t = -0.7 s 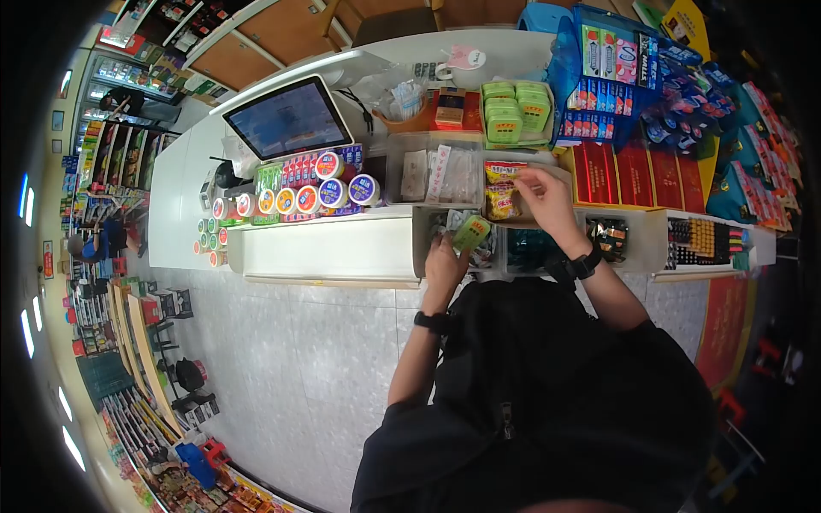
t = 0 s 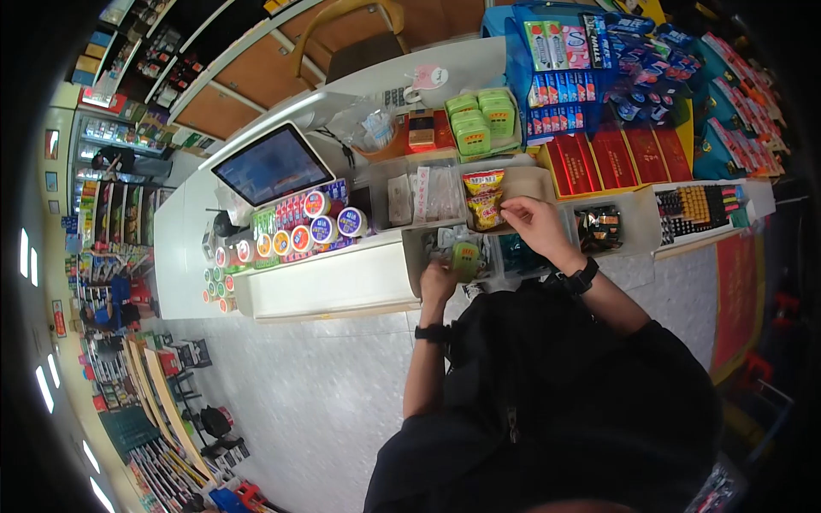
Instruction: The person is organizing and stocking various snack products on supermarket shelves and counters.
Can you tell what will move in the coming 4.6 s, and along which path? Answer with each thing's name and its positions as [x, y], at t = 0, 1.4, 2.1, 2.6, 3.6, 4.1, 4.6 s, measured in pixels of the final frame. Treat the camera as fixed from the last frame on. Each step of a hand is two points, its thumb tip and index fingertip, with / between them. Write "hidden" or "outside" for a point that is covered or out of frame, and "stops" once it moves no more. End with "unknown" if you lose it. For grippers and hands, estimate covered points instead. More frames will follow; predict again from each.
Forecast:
small green packet: [466, 259] [501, 122] [501, 130] stops
purple-lidded gum jar: [351, 223] [351, 223] [351, 223] [351, 223] [351, 223] [351, 223] [380, 256]
left hand: [459, 271]/[444, 266] [479, 166]/[457, 154] [462, 225]/[454, 237] [443, 279]/[432, 296] [468, 340]/[458, 343] [322, 318]/[324, 324] [328, 299]/[329, 296]
right hand: [505, 213]/[506, 205] [508, 119]/[499, 103] [497, 165]/[501, 162] [470, 258]/[472, 251] [534, 324]/[536, 315] [349, 255]/[359, 222] [355, 271]/[372, 245]

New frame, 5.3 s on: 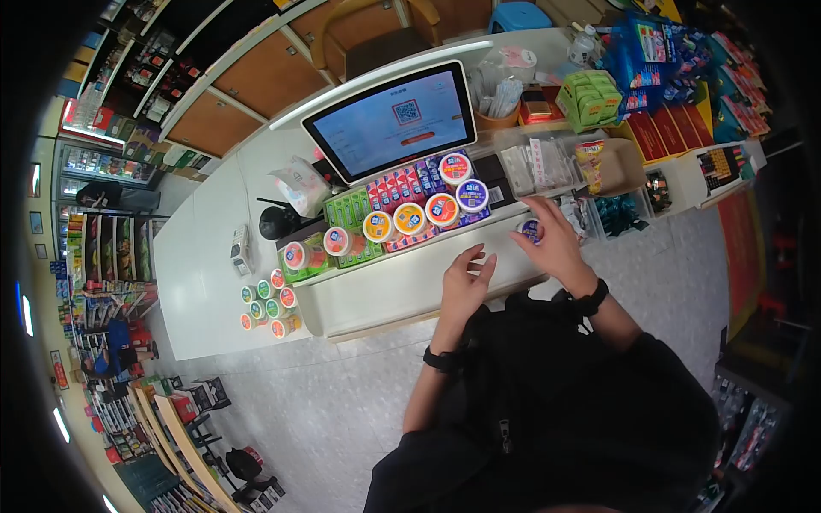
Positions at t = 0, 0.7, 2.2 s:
purple-lidded gum jar: [472, 196] [529, 265] [526, 261]
left hand: [493, 257]/[482, 247] [491, 264]/[496, 263] [435, 264]/[444, 260]
right hand: [512, 230]/[520, 189] [535, 287]/[540, 259] [441, 228]/[452, 184]

